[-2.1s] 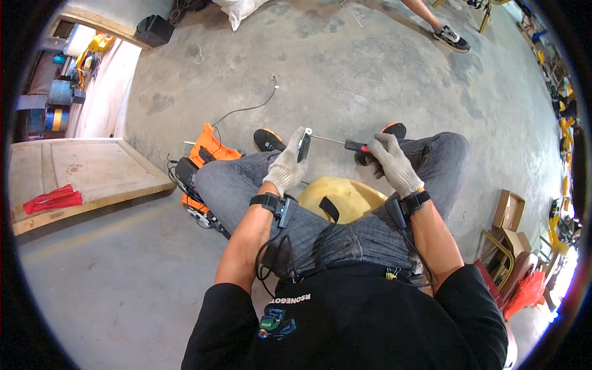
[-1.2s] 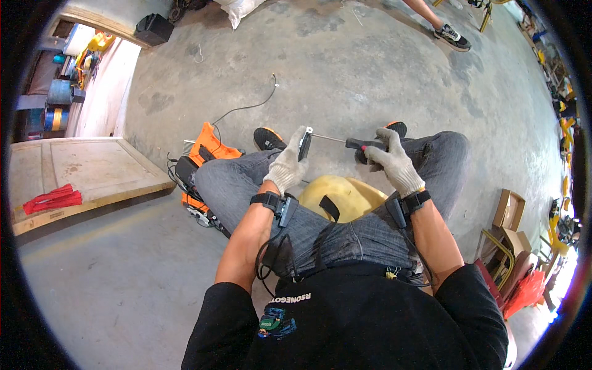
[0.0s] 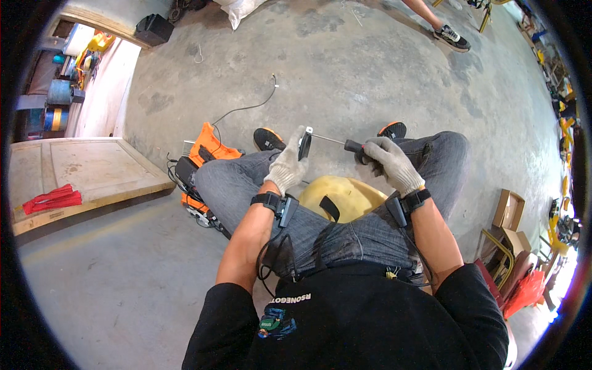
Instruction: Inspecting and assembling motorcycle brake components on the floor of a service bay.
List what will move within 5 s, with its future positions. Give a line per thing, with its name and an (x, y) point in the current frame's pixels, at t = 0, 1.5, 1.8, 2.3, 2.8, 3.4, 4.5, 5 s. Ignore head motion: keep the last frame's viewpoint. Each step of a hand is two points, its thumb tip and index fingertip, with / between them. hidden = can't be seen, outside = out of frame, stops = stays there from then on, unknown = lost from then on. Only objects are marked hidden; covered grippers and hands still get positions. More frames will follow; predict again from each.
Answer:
black brake pad assembly: (305, 144) (322, 146) (293, 151) (300, 152) (309, 156) (298, 149) (313, 139) (311, 140)
screwdriver with black and red handle: (352, 145) (341, 113) (343, 147) (330, 154) (323, 153) (336, 132) (359, 165) (359, 166)
left hand: (306, 159)/(298, 128) (327, 151)/(329, 138) (297, 150)/(294, 148) (303, 146)/(292, 141) (311, 158)/(317, 158) (303, 139)/(306, 140) (320, 140)/(323, 136) (318, 145)/(322, 140)
right hand: (367, 143)/(364, 146) (331, 123)/(331, 126) (341, 145)/(343, 156) (328, 155)/(335, 163) (323, 153)/(330, 162) (339, 132)/(344, 143) (368, 164)/(360, 173) (369, 167)/(362, 173)

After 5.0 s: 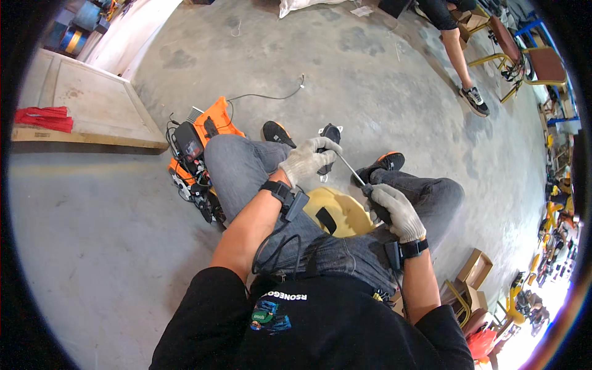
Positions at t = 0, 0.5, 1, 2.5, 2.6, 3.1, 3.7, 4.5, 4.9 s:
screwdriver with black and red handle: (366, 189) (366, 190) (369, 185) (371, 172) (371, 172) (368, 171) stops
left hand: (333, 156)/(337, 154) (329, 160)/(333, 158) (327, 164)/(331, 160) (326, 166)/(322, 151) (325, 167)/(323, 150) stops
right hand: (376, 192)/(366, 196) (374, 196)/(367, 192) (382, 197)/(382, 184) (384, 184)/(385, 175) (384, 184)/(386, 174) (383, 184)/(388, 169) stops

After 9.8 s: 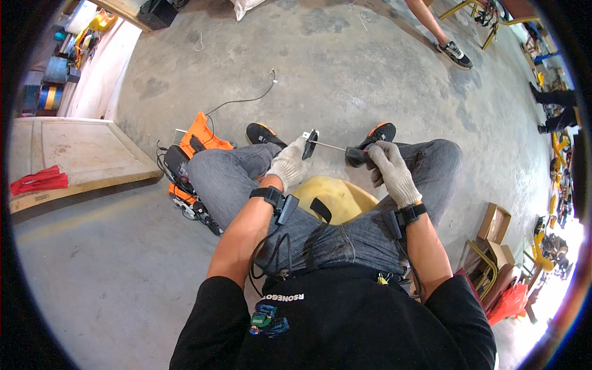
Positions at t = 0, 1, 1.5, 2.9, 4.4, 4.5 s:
black brake pad assembly: (310, 145) (334, 154) (343, 174) (345, 136) (293, 137) (292, 137)
screwdriver with black and red handle: (352, 152) (367, 139) (377, 136) (388, 134) (395, 229) (393, 229)
left hand: (308, 159)/(304, 140) (329, 147)/(340, 146) (339, 163)/(347, 165) (336, 142)/(343, 136) (296, 134)/(304, 132) (296, 133)/(304, 131)
right hand: (370, 155)/(377, 145) (358, 165)/(357, 155) (362, 154)/(363, 145) (371, 141)/(369, 136) (394, 227)/(388, 233) (392, 227)/(387, 233)

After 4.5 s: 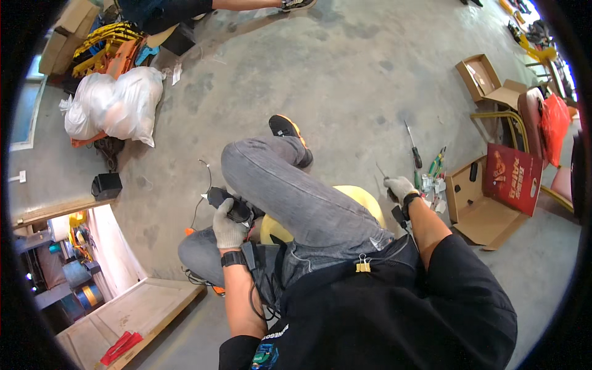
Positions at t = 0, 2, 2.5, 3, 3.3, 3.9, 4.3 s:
black brake pad assembly: (229, 204) (231, 244) (238, 214) (241, 223) (242, 206) (246, 210) (245, 218)
screwdriver with black and red handle: (388, 180) hidden hidden hidden hidden (373, 163) (373, 175)
left hand: (228, 200)/(234, 193) (232, 241)/(235, 242) (241, 208)/(248, 208) (245, 206)/(253, 210) (242, 202)/(249, 204) (248, 206)/(252, 204) (245, 212)/(247, 210)

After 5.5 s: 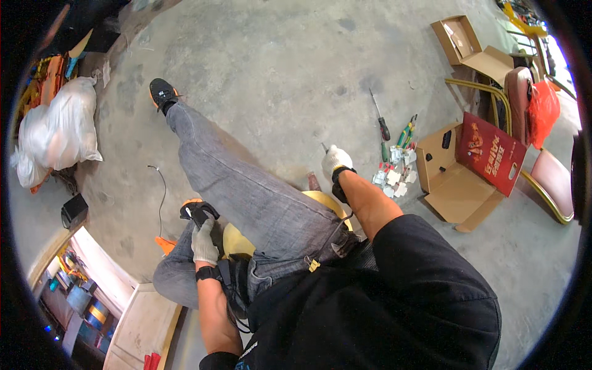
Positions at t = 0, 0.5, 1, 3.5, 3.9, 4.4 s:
black brake pad assembly: (204, 218) (206, 220) (204, 219) (206, 288) (164, 324) (180, 269)
screwdriver with black and red handle: (328, 152) (328, 153) (334, 151) (161, 107) (209, 189) (236, 183)
left hand: (209, 219)/(211, 216) (212, 220)/(215, 219) (214, 218)/(215, 215) (200, 286)/(202, 278) (157, 326)/(155, 309) (173, 269)/(180, 258)
right hand: (328, 155)/(331, 154) (327, 156)/(329, 156) (328, 156)/(333, 155) (156, 107)/(163, 104) (206, 191)/(218, 186) (237, 188)/(244, 179)

